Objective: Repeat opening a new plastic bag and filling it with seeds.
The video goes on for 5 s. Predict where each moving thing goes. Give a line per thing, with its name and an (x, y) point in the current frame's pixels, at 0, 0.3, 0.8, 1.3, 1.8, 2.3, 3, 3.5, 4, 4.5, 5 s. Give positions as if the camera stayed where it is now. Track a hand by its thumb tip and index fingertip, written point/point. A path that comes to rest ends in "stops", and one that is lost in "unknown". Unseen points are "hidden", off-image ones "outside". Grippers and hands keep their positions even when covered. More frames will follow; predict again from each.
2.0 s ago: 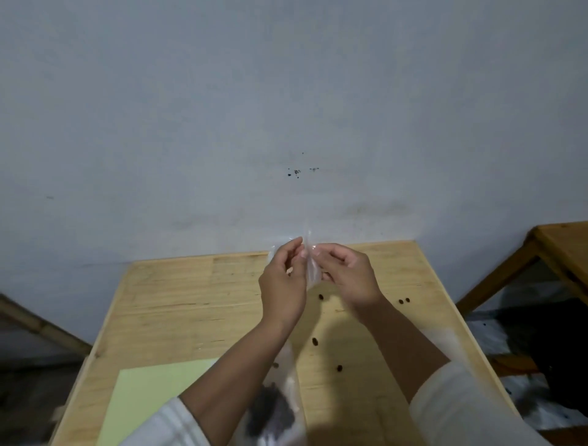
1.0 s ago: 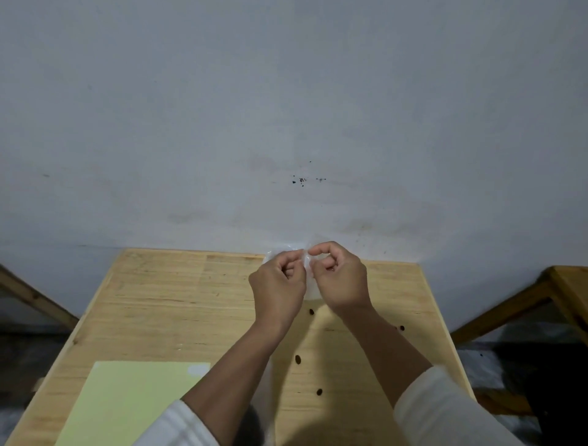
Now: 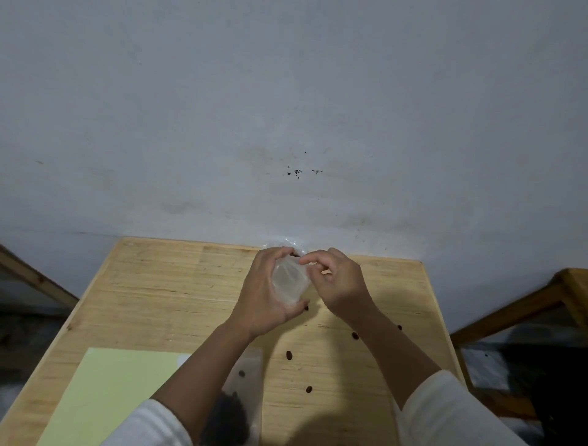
metal spoon: hidden (349, 285) (349, 283) (321, 277) (311, 270) (305, 262) (308, 266) (305, 257) (318, 266) (322, 265) (308, 270)
translucent zip bag: (289, 280) (268, 287) (261, 296) (259, 290) (263, 287) (264, 284) (263, 281) (265, 283) (267, 281) (267, 280) (272, 277)
left hand: (310, 302)/(295, 249) (291, 304)/(264, 257) (287, 305)/(254, 267) (287, 297)/(253, 262) (289, 289)/(255, 258) (289, 284)/(256, 253) (290, 284)/(256, 254) (289, 284)/(257, 253) (293, 282)/(259, 253) (291, 284)/(260, 253) (291, 283)/(262, 249)
right hand: (312, 265)/(300, 259) (357, 303)/(356, 299) (360, 302)/(357, 303) (325, 272)/(319, 278) (329, 270)/(319, 267) (331, 251)/(316, 253) (328, 264)/(317, 262) (330, 243)/(315, 246) (339, 263)/(327, 263) (344, 261)/(334, 261) (325, 266)/(319, 265)

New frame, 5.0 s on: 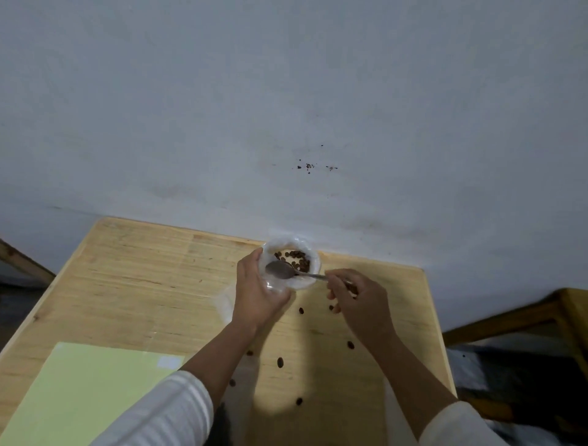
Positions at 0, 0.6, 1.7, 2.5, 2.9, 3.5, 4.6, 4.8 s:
metal spoon: (311, 275) (380, 307) (375, 303) stops
translucent zip bag: (270, 280) (282, 292) (286, 334) (225, 382) (218, 389) (205, 421) (211, 433) (211, 425)
left hand: (290, 287)/(261, 247) (307, 300)/(274, 257) (293, 300)/(273, 261) (212, 311)/(208, 315) (223, 318)/(218, 313) (205, 364)/(204, 349) (217, 384)/(223, 347) (254, 376)/(258, 361)
right hand: (332, 276)/(325, 274) (383, 326)/(381, 326) (301, 282)/(297, 289) (257, 318)/(260, 319) (232, 318)/(248, 326) (231, 381)/(234, 378) (230, 404)/(241, 377) (275, 406)/(286, 389)

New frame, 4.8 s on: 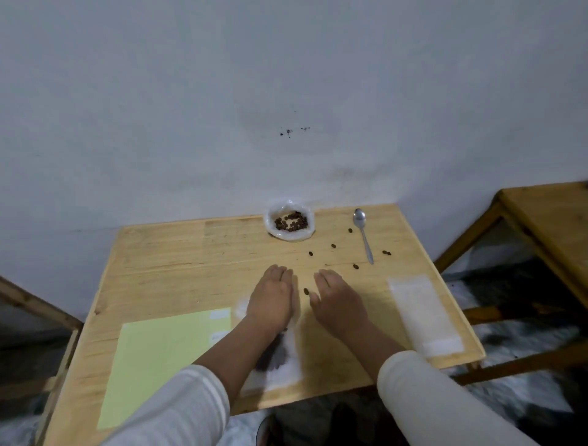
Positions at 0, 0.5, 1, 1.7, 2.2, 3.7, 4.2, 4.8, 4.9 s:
translucent zip bag: (425, 315) (425, 315) (425, 315) (431, 310) (429, 311) (293, 229) (304, 213) (319, 216) (319, 219)
left hand: (293, 288)/(292, 280) (393, 296)/(393, 279) (397, 294)/(393, 274) (405, 286)/(404, 276) (401, 292)/(405, 281) (286, 218)/(285, 212) (293, 208)/(292, 204) (340, 241)/(309, 192) (338, 247)/(303, 189)
right hand: (314, 306)/(319, 295) (424, 304)/(434, 289) (421, 317)/(425, 306) (431, 310)/(431, 293) (430, 309)/(430, 295) (292, 222)/(294, 222) (301, 213)/(299, 210) (323, 212)/(315, 205) (318, 216)/(309, 210)

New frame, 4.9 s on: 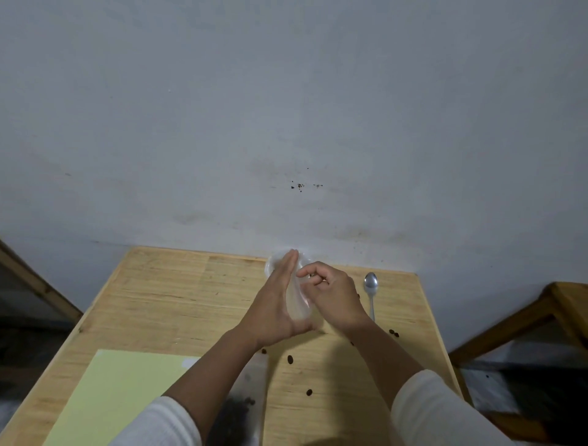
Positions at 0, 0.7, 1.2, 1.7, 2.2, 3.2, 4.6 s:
metal spoon: (372, 301) (372, 301) (366, 301) (333, 268) (324, 288) (304, 271) (320, 268)
translucent zip bag: (299, 294) (279, 305) (278, 314) (264, 297) (265, 294) (272, 291) (274, 289)
left hand: (321, 325)/(296, 251) (305, 322)/(272, 277) (302, 323)/(266, 284) (285, 306)/(253, 269) (285, 305)/(257, 267) (291, 297)/(259, 264) (294, 296)/(261, 265)
right hand: (305, 285)/(296, 277) (373, 321)/(369, 318) (373, 320)/(374, 317) (333, 278)/(328, 277) (335, 285)/(323, 284) (324, 258)/(311, 262) (342, 256)/(327, 264)

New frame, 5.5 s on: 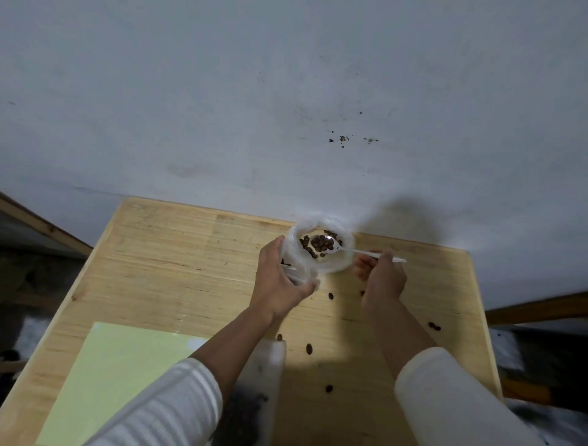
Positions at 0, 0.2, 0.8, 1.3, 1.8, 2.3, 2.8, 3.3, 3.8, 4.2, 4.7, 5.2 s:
metal spoon: (357, 252) (348, 246) (349, 289) (413, 300) (413, 294) stops
translucent zip bag: (297, 269) (296, 270) (288, 275) (301, 296) (336, 314) (339, 325) (250, 403) (233, 444) outside (227, 441) (230, 423) (228, 431)
left hand: (321, 280)/(282, 234) (321, 281)/(284, 233) (310, 288)/(276, 236) (323, 305)/(282, 253) (355, 321)/(309, 267) (374, 348)/(313, 258) (228, 301)/(217, 286) (231, 332)/(232, 341) (248, 354)/(238, 356) (235, 354)/(232, 339) (227, 378)/(230, 352) (238, 375)/(242, 353)
right hand: (387, 252)/(373, 253) (383, 240)/(366, 244) (358, 317)/(360, 309) (417, 319)/(422, 318) (413, 303)/(412, 315) (340, 289)/(335, 292) (300, 317)/(312, 302) (293, 343)/(293, 347) (255, 354)/(264, 361) (252, 372)/(256, 370) (254, 380)/(263, 362) (242, 401)/(257, 379)

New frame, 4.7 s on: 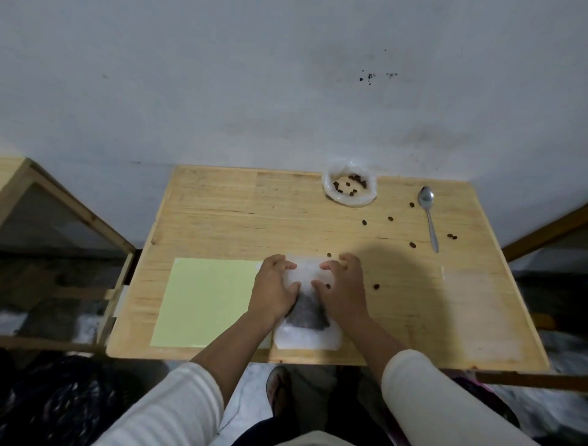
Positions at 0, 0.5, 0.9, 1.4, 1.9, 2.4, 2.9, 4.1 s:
translucent zip bag: (308, 304) (310, 305) (323, 297) stops
translucent zip bag: (481, 315) (481, 315) (481, 315) (481, 315) (477, 310) (472, 216) (398, 164) (400, 156)
left hand: (296, 280)/(294, 263) (307, 271)/(305, 260) (370, 281)/(366, 265) (451, 287)/(445, 262) (449, 273)/(453, 268) (446, 193)/(437, 176) (382, 163)/(381, 147) (377, 147)/(376, 140)
right hand: (317, 279)/(322, 267) (316, 284)/(319, 281) (400, 256)/(403, 243) (478, 299)/(482, 279) (480, 305)/(475, 298) (483, 201)/(476, 204) (393, 161)/(385, 159) (402, 158)/(392, 154)

